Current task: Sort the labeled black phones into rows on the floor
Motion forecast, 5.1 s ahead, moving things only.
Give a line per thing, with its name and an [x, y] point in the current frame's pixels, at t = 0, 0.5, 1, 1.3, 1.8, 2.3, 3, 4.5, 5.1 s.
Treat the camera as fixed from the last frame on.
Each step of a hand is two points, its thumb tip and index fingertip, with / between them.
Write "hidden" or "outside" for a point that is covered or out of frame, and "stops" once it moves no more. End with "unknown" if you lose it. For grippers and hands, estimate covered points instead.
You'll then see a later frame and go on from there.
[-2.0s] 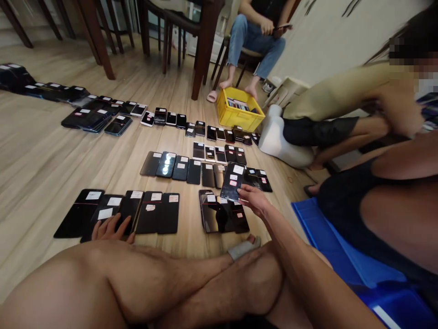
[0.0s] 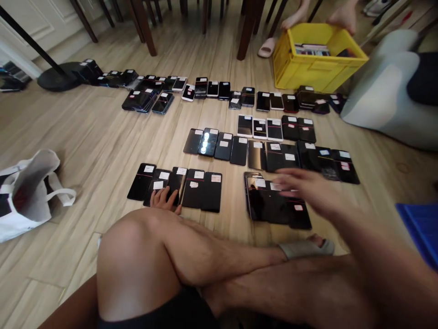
pink-labeled phone with iridescent back: [212, 191] [212, 190] [222, 192] [224, 194] [226, 194] [225, 193] stops
left hand: [179, 203]/[176, 191] [179, 204]/[177, 191] [180, 204]/[177, 192] [185, 207]/[183, 195] stops
right hand: [277, 176]/[273, 173] [208, 202]/[224, 189] [221, 201]/[226, 201] [223, 205]/[226, 208] [224, 202]/[227, 206] stops

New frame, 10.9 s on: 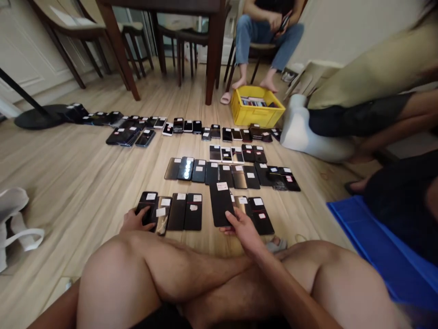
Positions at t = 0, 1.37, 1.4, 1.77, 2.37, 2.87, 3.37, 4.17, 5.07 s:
pink-labeled phone with iridescent back: [222, 203] [293, 178] [296, 178] [301, 179] [268, 184] [251, 176] [222, 199] stops
left hand: [155, 221]/[149, 208] [199, 219]/[190, 200] [198, 219]/[189, 199] [183, 212]/[179, 195] unknown
right hand: [225, 211]/[226, 212] [271, 195]/[267, 197] [273, 195]/[269, 197] [288, 200]/[270, 199] [284, 186]/[266, 194] [262, 193]/[248, 192] [235, 207]/[228, 216] [229, 209]/[228, 220] [233, 210]/[232, 200]

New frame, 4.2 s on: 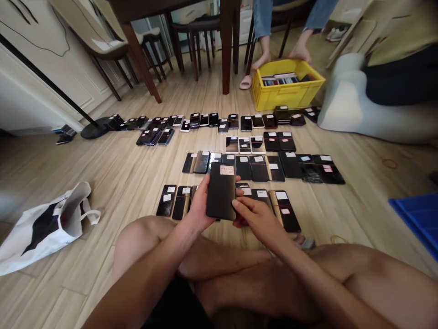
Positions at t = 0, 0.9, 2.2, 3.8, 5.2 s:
left hand: [211, 173]/[239, 178] [215, 176]/[236, 177] [222, 176]/[227, 175] [210, 172]/[215, 183] [207, 173]/[211, 185]
right hand: [232, 199]/[233, 211] [237, 201]/[235, 191] [243, 194]/[237, 189] [233, 202]/[220, 213] [231, 201]/[229, 211]

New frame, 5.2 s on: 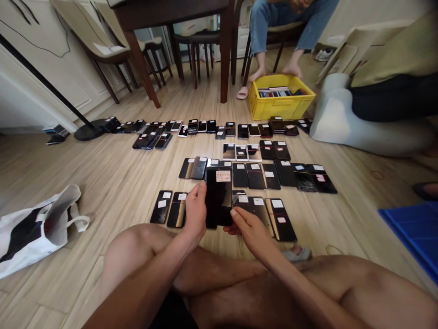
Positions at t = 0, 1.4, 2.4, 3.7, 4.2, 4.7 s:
pink-labeled phone with iridescent back: [219, 196] [343, 122] [334, 128] [389, 137] [376, 140] [353, 145]
left hand: [206, 180]/[210, 193] [246, 231]/[255, 228] [248, 233]/[254, 229] [242, 232]/[254, 226] stops
right hand: [230, 209]/[227, 220] [329, 154]/[336, 147] [320, 159]/[328, 155] [339, 159]/[348, 166] [333, 162]/[341, 171] [318, 167]/[319, 175]

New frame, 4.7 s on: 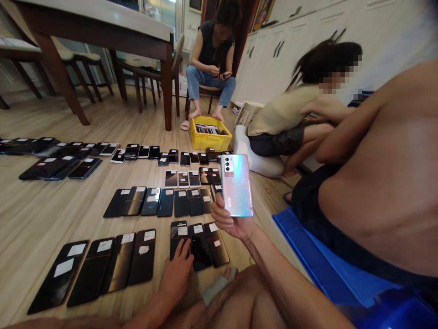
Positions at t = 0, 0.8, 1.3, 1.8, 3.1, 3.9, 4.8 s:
pink-labeled phone with iridescent back: [237, 185] [226, 179] [186, 208] [176, 220] [177, 220] [174, 222] [170, 228]
rubber-banded stack of phones: [179, 239] [179, 239] [175, 250] [165, 255] [162, 243] [163, 244] [158, 248]
left hand: [181, 273]/[193, 260] [182, 271]/[191, 252] [184, 271]/[183, 244] [169, 264]/[166, 239] [154, 250]/[158, 236] [152, 242]/[160, 233] [153, 249]/[152, 236]
right hand: [220, 203]/[223, 207] [218, 196]/[220, 200] [186, 223]/[192, 221] [179, 235]/[181, 234] [185, 228]/[185, 233] [181, 229]/[184, 233] [174, 236]/[173, 235]

